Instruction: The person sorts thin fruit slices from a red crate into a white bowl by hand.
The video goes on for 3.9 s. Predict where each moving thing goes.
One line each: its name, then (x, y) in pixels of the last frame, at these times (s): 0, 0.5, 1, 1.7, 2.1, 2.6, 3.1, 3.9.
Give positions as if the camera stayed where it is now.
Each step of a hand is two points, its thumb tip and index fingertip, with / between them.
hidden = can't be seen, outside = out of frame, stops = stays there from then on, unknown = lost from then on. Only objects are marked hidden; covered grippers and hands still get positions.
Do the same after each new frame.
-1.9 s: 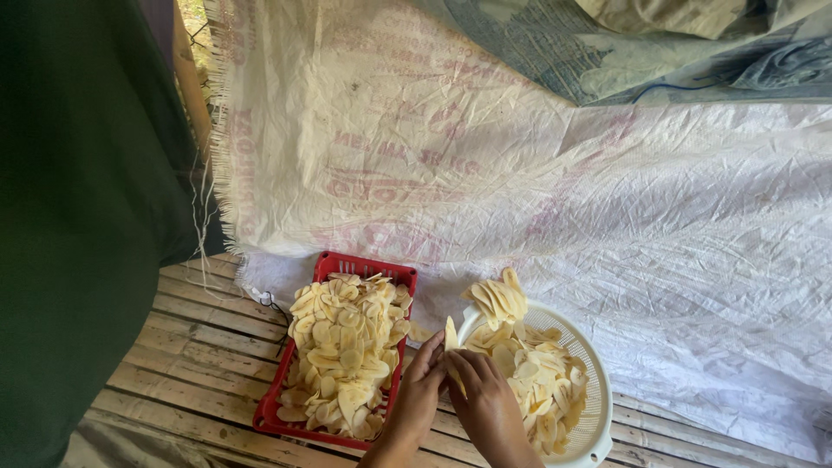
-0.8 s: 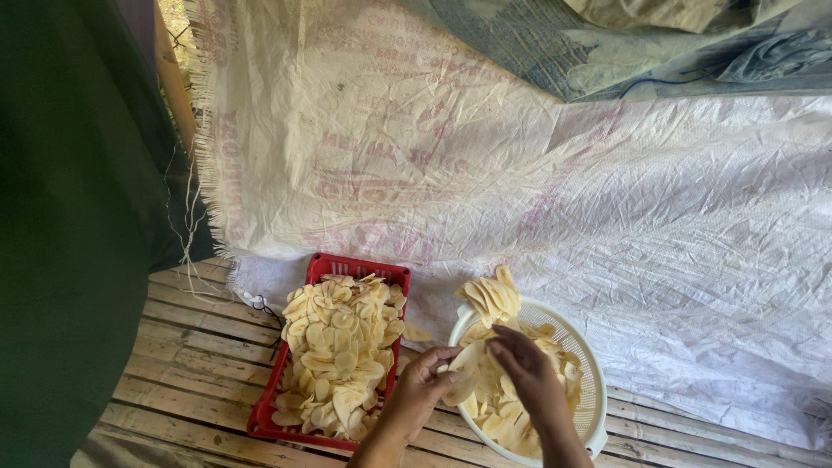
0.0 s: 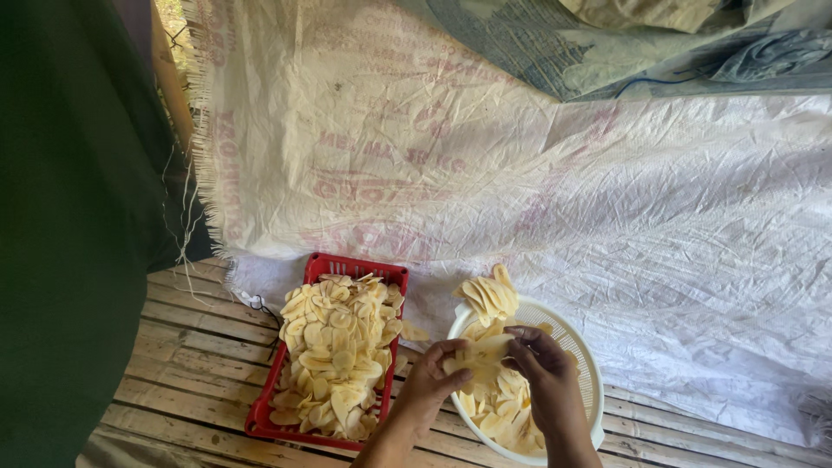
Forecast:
bunch of pale yellow fruit slices: (473, 356) (471, 372) (481, 386) (450, 358) (472, 374) (463, 358) hidden hidden
left hand: (469, 372)/(466, 347) (476, 390)/(474, 354) (483, 405)/(483, 385) (443, 365)/(450, 345) (458, 382)/(470, 349) (447, 373)/(454, 337) (396, 319)/(392, 298) (375, 298)/(377, 293)
right hand: (515, 345)/(507, 334) (525, 356)/(526, 340) (498, 355)/(493, 342) (517, 362)/(514, 347) (465, 382)/(469, 358) (508, 385)/(512, 371) (495, 358)/(496, 345) (464, 355)/(462, 346)

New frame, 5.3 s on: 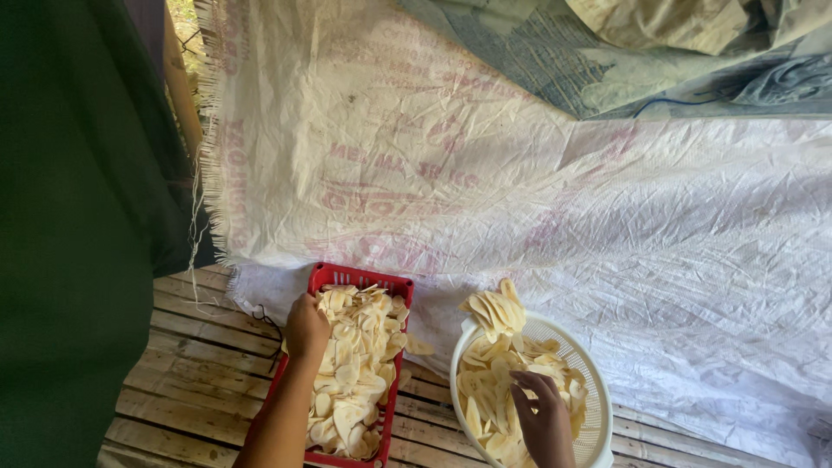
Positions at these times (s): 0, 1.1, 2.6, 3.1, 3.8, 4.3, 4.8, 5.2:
large clump of pale yellow fruit slices: hidden (303, 331) (428, 359) (440, 369) (466, 368) (470, 367) (464, 369) (462, 369)
left hand: (322, 305)/(316, 299) (324, 300)/(318, 291) (415, 368)/(420, 341) (427, 371)/(433, 347) (447, 369)/(453, 340) (459, 365)/(465, 345) (453, 360)/(460, 342) (456, 365)/(455, 342)
right hand: (513, 388)/(511, 373) (497, 405)/(494, 393) (459, 392)/(456, 370) (518, 372)/(515, 358) (567, 366)/(570, 353) (485, 386)/(487, 361) (544, 388)/(553, 365) (516, 395)/(518, 372)

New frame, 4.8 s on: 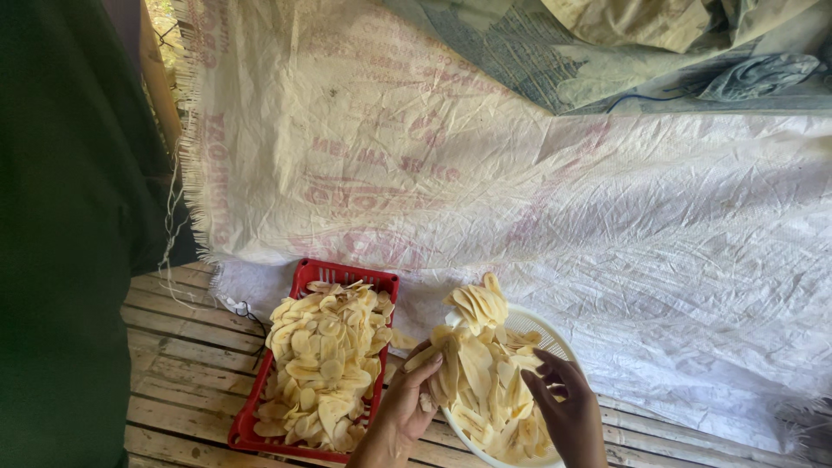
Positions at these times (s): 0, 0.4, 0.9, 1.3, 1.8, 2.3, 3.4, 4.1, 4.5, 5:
large clump of pale yellow fruit slices: (449, 364) (446, 363) (456, 376) (453, 393) (453, 383) (456, 390) (461, 379) (454, 378) stops
left hand: (437, 356)/(444, 337) (440, 360)/(439, 337) (451, 382)/(449, 352) (464, 395)/(467, 365) (448, 373)/(456, 359) (456, 362)/(459, 365) (455, 364)/(460, 358) (456, 355)/(457, 354) (456, 360)/(463, 356) (458, 374)/(458, 351)
right hand: (527, 379)/(534, 357) (499, 387)/(502, 365) (510, 362)/(513, 347) (477, 370)/(475, 362) (511, 349)/(506, 342) (476, 379)/(472, 366) (504, 365)/(499, 361) (545, 351)/(544, 344) (511, 361)/(506, 353) (508, 368)/(502, 354)

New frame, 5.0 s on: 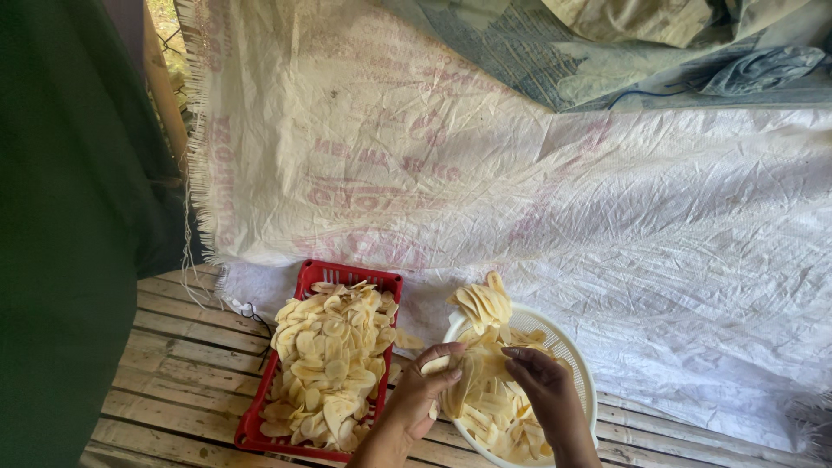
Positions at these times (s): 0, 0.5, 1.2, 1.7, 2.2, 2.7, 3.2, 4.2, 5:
left hand: (460, 372)/(460, 350) (457, 375)/(464, 354) (444, 366)/(447, 344) (451, 367)/(456, 344) (461, 356)/(469, 351) (450, 360)/(454, 359) (437, 350)/(440, 346) (448, 380)/(453, 329) (457, 377)/(450, 333)
right hand: (510, 366)/(504, 352) (523, 359)/(517, 347) (543, 341)/(534, 340) (501, 359)/(497, 347) (493, 369)/(486, 354) (523, 308)/(523, 296) (504, 311)/(499, 300) (479, 371)/(483, 348) (513, 372)/(509, 346)

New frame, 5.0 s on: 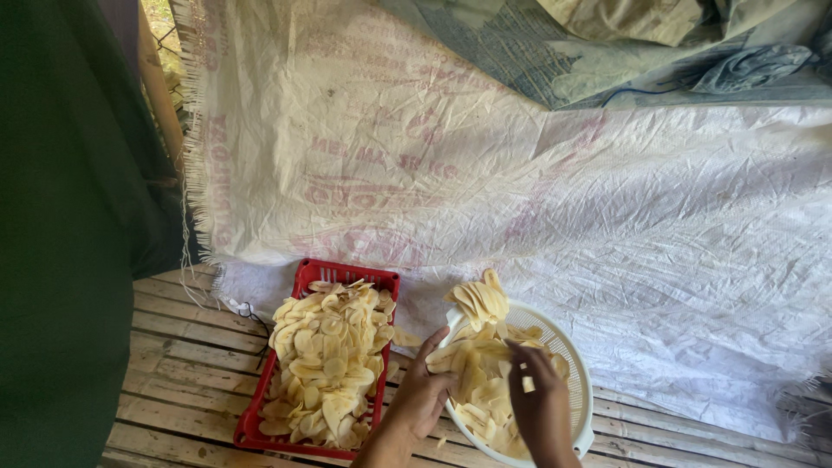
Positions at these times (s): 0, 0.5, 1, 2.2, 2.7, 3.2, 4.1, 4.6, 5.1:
large clump of pale yellow fruit slices: (456, 364) (458, 359) (457, 355) (452, 362) (462, 360) (461, 360) (459, 363) (472, 371) (480, 364)
left hand: (455, 375)/(447, 332) (444, 365)/(444, 326) (443, 372)/(447, 327) (445, 374)/(438, 321) (464, 371)/(448, 323) (459, 379)/(452, 324) (442, 370)/(441, 320) (464, 368)/(459, 337) (483, 376)/(464, 325)
right hand: (510, 369)/(506, 343) (476, 393)/(467, 375) (512, 352)/(506, 343) (552, 334)/(541, 325) (478, 387)/(471, 364) (525, 345)/(520, 332) (478, 398)/(479, 386) (495, 358)/(491, 346) (489, 368)/(488, 344)

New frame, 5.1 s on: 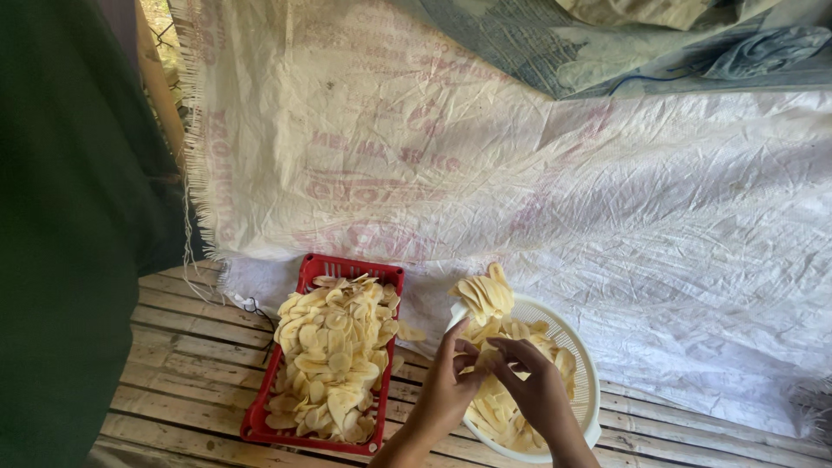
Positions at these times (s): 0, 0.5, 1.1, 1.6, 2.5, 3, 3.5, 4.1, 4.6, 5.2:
small stack of pale yellow fruit slices: hidden hidden (338, 295) (418, 327) (442, 338) (432, 340) (434, 341) (456, 347) (461, 342) (476, 332)
left hand: (487, 372)/(468, 321) (322, 303)/(322, 283) (340, 286)/(336, 284) (413, 326)/(414, 327) (435, 345)/(441, 344) (406, 330)/(412, 328) (401, 324)/(412, 321) (434, 330)/(445, 327) (432, 329)/(443, 330) (481, 343)/(475, 341)
right hand: (493, 365)/(491, 340) (530, 353)/(525, 342) (494, 362)/(488, 352) (427, 347)/(434, 334) (448, 353)/(459, 335) (522, 354)/(520, 339) (555, 354)/(547, 345) (502, 355)/(496, 337) (508, 357)/(502, 348) (547, 315)/(551, 312)

